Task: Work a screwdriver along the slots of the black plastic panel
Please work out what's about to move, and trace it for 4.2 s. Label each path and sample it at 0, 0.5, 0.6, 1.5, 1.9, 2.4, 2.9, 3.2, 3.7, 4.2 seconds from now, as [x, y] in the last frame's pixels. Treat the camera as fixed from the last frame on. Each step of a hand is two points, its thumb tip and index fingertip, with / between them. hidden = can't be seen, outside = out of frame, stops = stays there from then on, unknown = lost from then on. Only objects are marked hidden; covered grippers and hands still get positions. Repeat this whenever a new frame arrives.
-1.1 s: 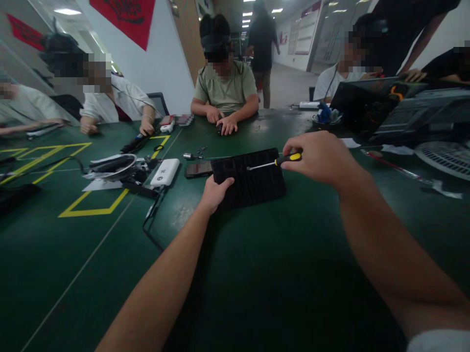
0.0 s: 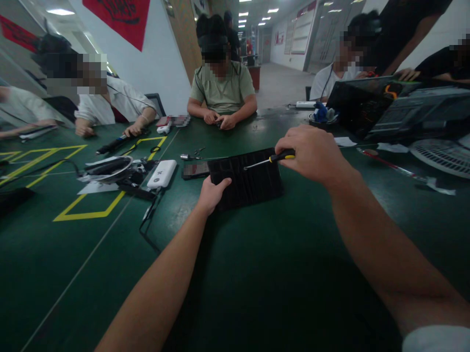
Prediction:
right hand: [281, 157]/[276, 156] [281, 158]/[276, 158] [281, 158]/[277, 158] [279, 164]/[278, 161] [279, 165]/[279, 161] [277, 162]/[280, 162] stops

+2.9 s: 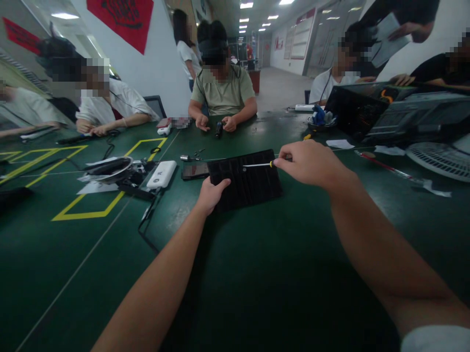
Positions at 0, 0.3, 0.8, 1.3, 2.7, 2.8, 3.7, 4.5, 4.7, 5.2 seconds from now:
right hand: [276, 160]/[279, 164] [278, 159]/[281, 163] [276, 161]/[280, 165] [276, 162]/[280, 166] [277, 171]/[280, 169] [278, 171]/[279, 169] [276, 169]/[279, 168] [273, 167]/[279, 170] stops

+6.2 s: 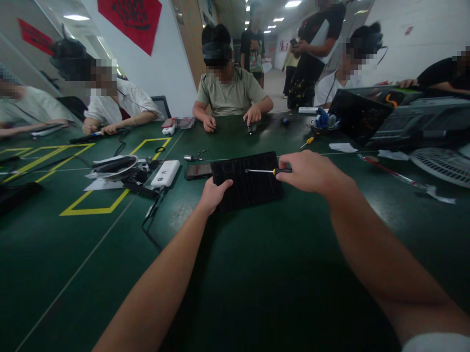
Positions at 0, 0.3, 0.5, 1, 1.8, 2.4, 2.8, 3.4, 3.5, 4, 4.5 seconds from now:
right hand: [279, 174]/[281, 173] [278, 173]/[281, 173] [278, 172]/[282, 174] [274, 171]/[282, 179] [282, 167]/[280, 163] [277, 168]/[281, 168] stops

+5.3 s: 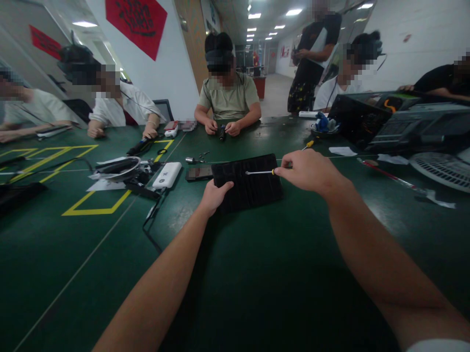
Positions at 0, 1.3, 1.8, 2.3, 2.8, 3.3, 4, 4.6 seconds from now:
left hand: [234, 183]/[230, 180] [233, 183]/[225, 171] [233, 183]/[225, 170] [233, 183]/[225, 170] [233, 183]/[224, 170] [233, 183]/[230, 179] stops
right hand: [276, 169]/[281, 172] [275, 169]/[281, 172] [276, 169]/[281, 172] [276, 174]/[281, 171] [282, 176]/[283, 173] [283, 176]/[284, 173] [279, 172]/[282, 173] [285, 176]/[286, 171]

